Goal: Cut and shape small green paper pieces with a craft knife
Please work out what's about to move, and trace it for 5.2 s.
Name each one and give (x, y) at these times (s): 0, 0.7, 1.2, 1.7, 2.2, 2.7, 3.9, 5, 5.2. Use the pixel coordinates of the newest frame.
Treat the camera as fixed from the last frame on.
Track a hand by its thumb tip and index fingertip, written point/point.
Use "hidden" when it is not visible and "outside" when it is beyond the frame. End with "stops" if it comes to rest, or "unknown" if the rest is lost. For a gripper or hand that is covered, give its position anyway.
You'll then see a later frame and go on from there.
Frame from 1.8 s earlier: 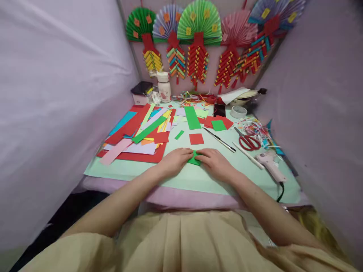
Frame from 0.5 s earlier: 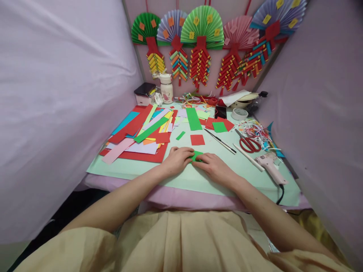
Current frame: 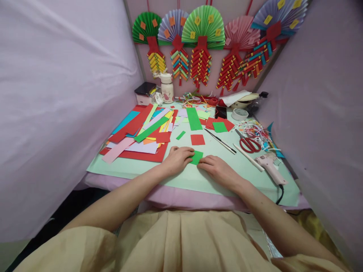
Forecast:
black craft knife: (220, 141) (220, 141) (220, 141) (220, 141) (220, 141) (220, 141) (211, 169) (206, 175) (206, 175)
left hand: (192, 158)/(195, 156) (190, 161)/(194, 164) (186, 164)/(188, 167) (188, 165)/(193, 166) (184, 163)/(188, 166) (187, 158)/(193, 156) (198, 170)/(198, 153) (200, 174)/(199, 155) (197, 163)/(198, 153)
right hand: (203, 169)/(197, 168) (202, 167)/(194, 166) (202, 166)/(194, 167) (200, 167)/(193, 166) (204, 169)/(197, 169) (220, 154)/(214, 151) (226, 176)/(214, 169) (218, 182)/(204, 174) (219, 181)/(205, 175)

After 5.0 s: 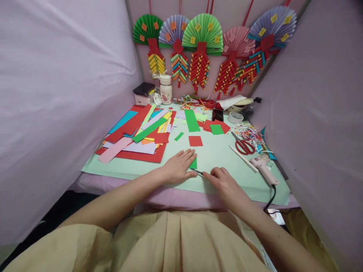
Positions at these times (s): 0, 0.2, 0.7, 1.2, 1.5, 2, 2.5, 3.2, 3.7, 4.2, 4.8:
green paper square: (192, 163) (191, 161) (190, 162) (190, 163) (190, 161) (190, 161) (187, 161) (189, 161) (189, 142) (172, 126) (186, 135)
black craft knife: (205, 175) (204, 176) (202, 176) (189, 179) (218, 146) (212, 150) (212, 150) (212, 150) (212, 150) hidden hidden
small green paper strip: hidden hidden hidden hidden hidden hidden hidden (218, 130) (224, 128) (190, 126) hidden
left hand: (198, 175)/(197, 156) (195, 164)/(196, 154) (191, 165)/(189, 161) (191, 162)/(189, 161) (189, 164)/(188, 159) (186, 167)/(187, 163) (191, 153)/(189, 153) (189, 160)/(187, 153) (189, 142)/(185, 141) (170, 126)/(165, 125) (181, 136)/(178, 132)
right hand: (216, 182)/(202, 175) (217, 182)/(203, 175) (213, 181)/(199, 174) (207, 187)/(192, 182) (226, 153)/(220, 146) (196, 166)/(194, 163) (198, 167)/(196, 169) (216, 137)/(216, 137) (220, 135)/(223, 135) (191, 128)/(192, 128) (192, 135)/(192, 135)

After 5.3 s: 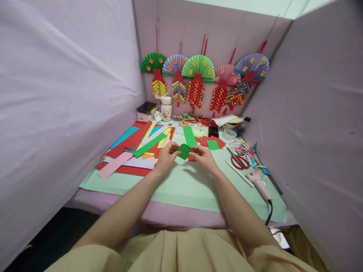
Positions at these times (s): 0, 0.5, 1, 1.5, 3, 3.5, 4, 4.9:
green paper square: (184, 151) (186, 148) (188, 151) (189, 160) (191, 175) (190, 173) (191, 171) (190, 163)
black craft knife: hidden (205, 159) (211, 158) (212, 163) (194, 186) (215, 177) (216, 176) (214, 170)
left hand: (180, 152)/(178, 148) (177, 151)/(179, 151) (180, 153)/(182, 154) (186, 158)/(187, 158) (190, 174)/(198, 175) (191, 182)/(194, 169) (190, 177)/(192, 168) (187, 159)/(186, 162)
right hand: (189, 154)/(189, 149) (203, 160)/(208, 159) (216, 163)/(217, 161) (217, 166)/(217, 165) (199, 188)/(196, 190) (223, 182)/(217, 179) (223, 182)/(217, 176) (223, 175)/(218, 169)

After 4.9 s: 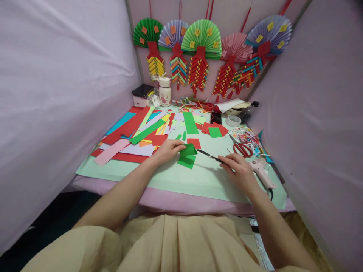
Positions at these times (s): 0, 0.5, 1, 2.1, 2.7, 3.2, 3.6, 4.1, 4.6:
green paper square: (188, 150) (190, 157) (192, 160) (191, 165) (190, 165) (190, 165) (189, 161) (187, 164) (188, 137)
black craft knife: (214, 158) (212, 167) (212, 170) (209, 173) (202, 174) (188, 178) (221, 156) (216, 156) (229, 167)
left hand: (185, 147)/(185, 150) (186, 149)/(190, 143) (190, 159)/(197, 160) (193, 163)/(191, 164) (191, 162)/(191, 164) (192, 163)/(191, 164) (189, 162)/(191, 155) (184, 167)/(184, 159) (188, 136)/(185, 133)
right hand: (223, 164)/(218, 157) (219, 170)/(213, 166) (217, 173)/(210, 169) (216, 176)/(209, 173) (204, 175)/(198, 173) (198, 181)/(191, 179) (227, 162)/(224, 158) (214, 158)/(213, 149) (190, 139)/(191, 137)

